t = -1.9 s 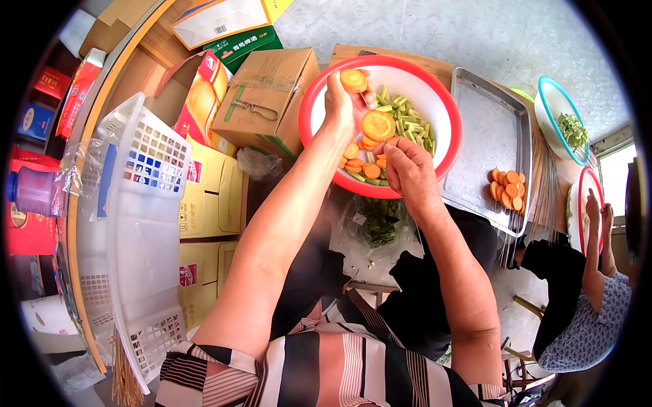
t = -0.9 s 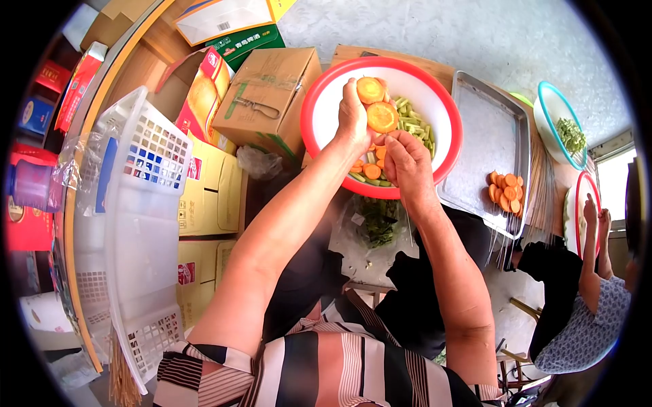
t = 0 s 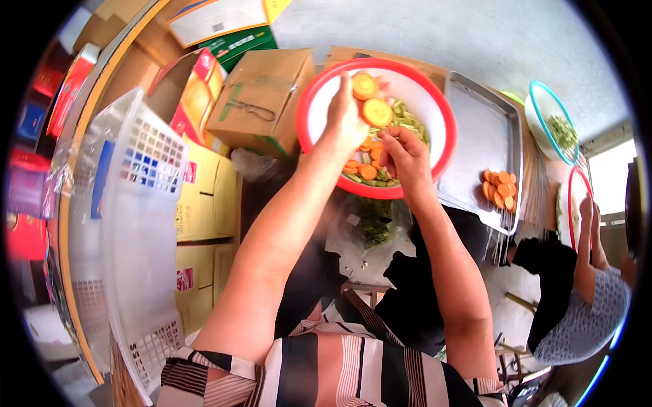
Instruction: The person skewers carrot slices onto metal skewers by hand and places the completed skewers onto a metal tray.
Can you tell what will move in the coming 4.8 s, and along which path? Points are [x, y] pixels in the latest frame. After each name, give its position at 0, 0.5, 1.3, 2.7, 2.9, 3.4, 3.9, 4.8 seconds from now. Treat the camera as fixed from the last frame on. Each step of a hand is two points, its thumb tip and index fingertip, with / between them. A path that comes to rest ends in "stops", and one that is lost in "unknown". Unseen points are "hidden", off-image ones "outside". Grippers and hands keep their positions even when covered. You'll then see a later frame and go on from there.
metal skewer with large carrot slice: [377, 113] [495, 145] [477, 184] stops
carrot slice: [364, 85] [489, 118] [476, 168] stops
thin metal skewer: hidden hidden hidden [523, 226] [524, 228] [424, 172] [400, 134] [432, 139]
left hand: [337, 72]/[372, 75] [353, 73]/[378, 83] [372, 80]/[397, 93] [401, 97]/[417, 111] [396, 95]/[413, 108] [406, 101]/[418, 114] [402, 144]/[395, 159] [366, 123]/[366, 116]
right hand: [385, 136]/[380, 138] [495, 165]/[493, 165] [482, 200]/[485, 200] [516, 235]/[516, 236] [521, 233]/[520, 236] [435, 173]/[431, 179] [413, 120]/[405, 125] [444, 114]/[435, 113]

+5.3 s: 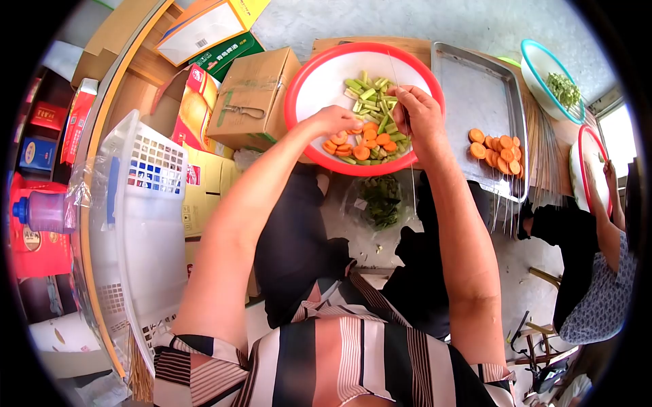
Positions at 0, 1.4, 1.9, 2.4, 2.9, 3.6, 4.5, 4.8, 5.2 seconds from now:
thin metal skewer: [404, 124] [362, 117] [356, 128] [354, 129] [354, 129] [357, 130] [365, 130] [365, 130] [360, 122]
carrot slice: hidden [313, 77] [318, 81] [320, 81] [321, 81] [325, 81] [340, 85] [347, 89] [340, 85]
left hand: [358, 126]/[355, 129] [295, 62]/[320, 67] [298, 69]/[327, 70] [299, 69]/[328, 70] [300, 69]/[331, 72] [302, 68]/[335, 72] [318, 67]/[354, 77] [325, 69]/[363, 81] [307, 65]/[364, 76]
right hand: [400, 92]/[391, 97] [365, 108]/[356, 114] [354, 122]/[343, 125] [352, 124]/[342, 126] [352, 125]/[341, 127] [352, 124]/[341, 127] [355, 113]/[344, 117] stops

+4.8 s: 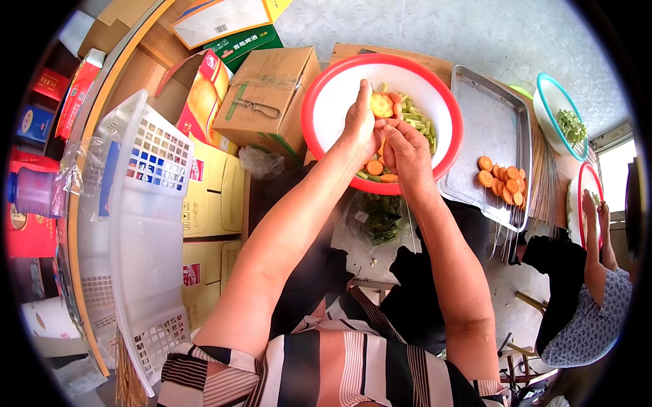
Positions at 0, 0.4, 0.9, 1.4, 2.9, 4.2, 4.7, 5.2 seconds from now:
thin metal skewer: [394, 151] [391, 142] [373, 131] [388, 122] [436, 142] [393, 144] stops
carrot slice: [381, 105] [381, 101] [357, 85] [380, 75] [436, 99] [383, 120] stops
left hand: [360, 79]/[396, 99] [347, 72]/[403, 96] [319, 62]/[376, 65] [330, 62]/[379, 63] [363, 134]/[359, 132] [337, 71]/[360, 73] stops
right hand: [389, 127]/[377, 130] [387, 127]/[376, 129] [378, 134]/[367, 135] [397, 125]/[383, 122] [437, 120]/[427, 120] [394, 139]/[383, 145] stops

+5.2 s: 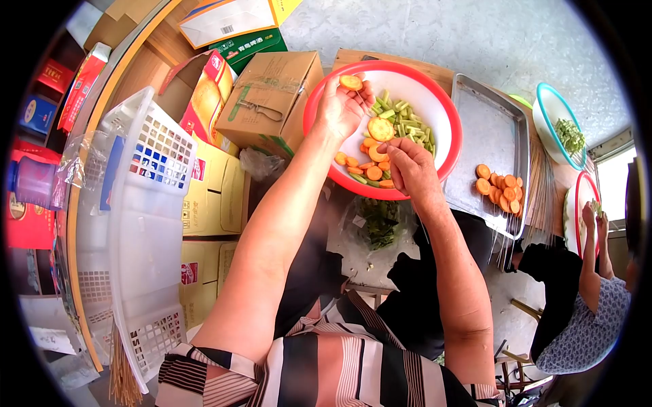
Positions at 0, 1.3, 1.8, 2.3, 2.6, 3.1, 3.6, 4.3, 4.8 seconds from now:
thin metal skewer: [390, 150] [389, 152] [391, 150] [391, 150] [393, 142] [399, 140] [431, 142] [433, 143] [394, 147]
carrot slice: [381, 129] [379, 130] [383, 126] [385, 125] [388, 116] [393, 114] [428, 109] [430, 111] [386, 126]
carrot slice: [350, 82] [354, 84] [366, 89] [368, 89] [381, 94] [384, 92] [424, 88] [425, 89] [373, 105]
small carrot slice: hidden hidden hidden hidden hidden hidden hidden [371, 141] [353, 78]
left hand: [340, 76]/[362, 78] [345, 76]/[366, 76] [352, 80]/[378, 81] [359, 81]/[380, 84] [370, 89]/[393, 91] [385, 86]/[403, 89] [373, 133]/[369, 137] [378, 132]/[380, 129] [344, 74]/[351, 77]
right hand: [391, 147]/[381, 153] [387, 147]/[379, 153] [391, 142]/[382, 148] [391, 142]/[383, 148] [394, 136]/[384, 139] [400, 133]/[390, 138] [432, 128]/[420, 130] [435, 132]/[424, 134] [395, 143]/[386, 151]

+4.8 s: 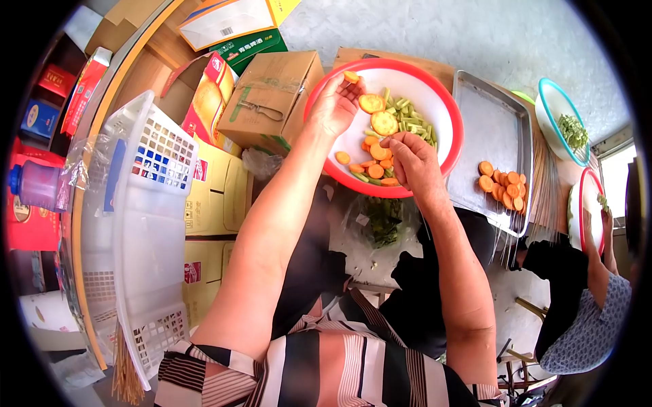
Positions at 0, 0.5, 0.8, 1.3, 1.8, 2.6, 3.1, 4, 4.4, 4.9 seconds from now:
thin metal skewer: [393, 144] [392, 144] [392, 144] [392, 141] [387, 140] [388, 140] [426, 130] [493, 194] stops
carrot slice: [384, 123] [384, 123] [384, 123] [385, 118] [379, 119] [381, 119] [425, 107] [494, 180] stops
carrot slice: [371, 103] [370, 101] [371, 101] [375, 97] [369, 96] [377, 101] [422, 88] [494, 172] stops
small carrot slice: [351, 76] [356, 76] [359, 76] [368, 79] [360, 78] [368, 85] [415, 69] [493, 164] stops
left hand: [342, 72]/[349, 76] [346, 74]/[355, 76] [348, 75]/[357, 75] [357, 76]/[367, 76] [354, 73]/[377, 74] [362, 79]/[382, 86] [328, 73]/[372, 71] [361, 77]/[374, 92] [375, 88]/[382, 84] [366, 85]/[386, 90]
right hand: [394, 140]/[384, 149] [393, 139]/[383, 145] [393, 140]/[384, 147] [394, 139]/[384, 147] [388, 137]/[379, 145] [391, 136]/[382, 142] [429, 128]/[418, 132] [491, 190]/[488, 194] [505, 213]/[506, 210] [535, 249]/[532, 249]

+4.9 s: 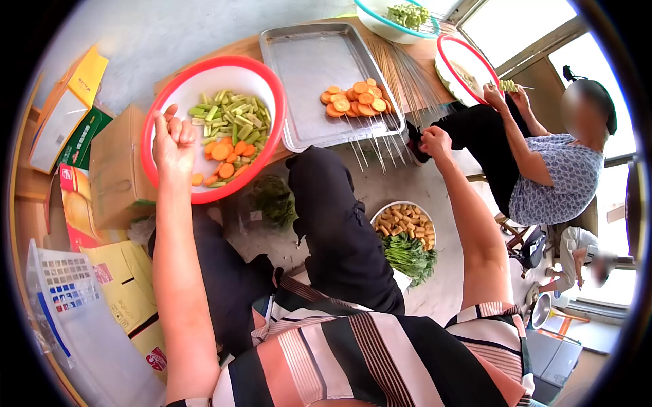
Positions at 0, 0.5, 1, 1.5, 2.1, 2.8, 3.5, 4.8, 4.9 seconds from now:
thin metal skewer: hidden hidden hidden [405, 123] [400, 114] [189, 110] [263, 99] [193, 152] [193, 152]
carrot slice: hidden hidden hidden hidden hidden hidden [217, 153] [154, 111] [154, 110]
left hand: [159, 112]/[177, 103] [194, 102]/[198, 91] [196, 103]/[203, 95] [201, 101]/[210, 95] [191, 104]/[202, 97] [188, 113]/[202, 115] [209, 149]/[210, 146] [139, 114]/[161, 101] [140, 114]/[162, 100]
right hand: [425, 132]/[422, 133] [407, 126]/[405, 129] [404, 129]/[404, 131] [405, 127]/[404, 127] [406, 119]/[404, 121] [224, 107]/[224, 115] [266, 61]/[254, 63] [190, 142]/[183, 152] [191, 142]/[184, 151]

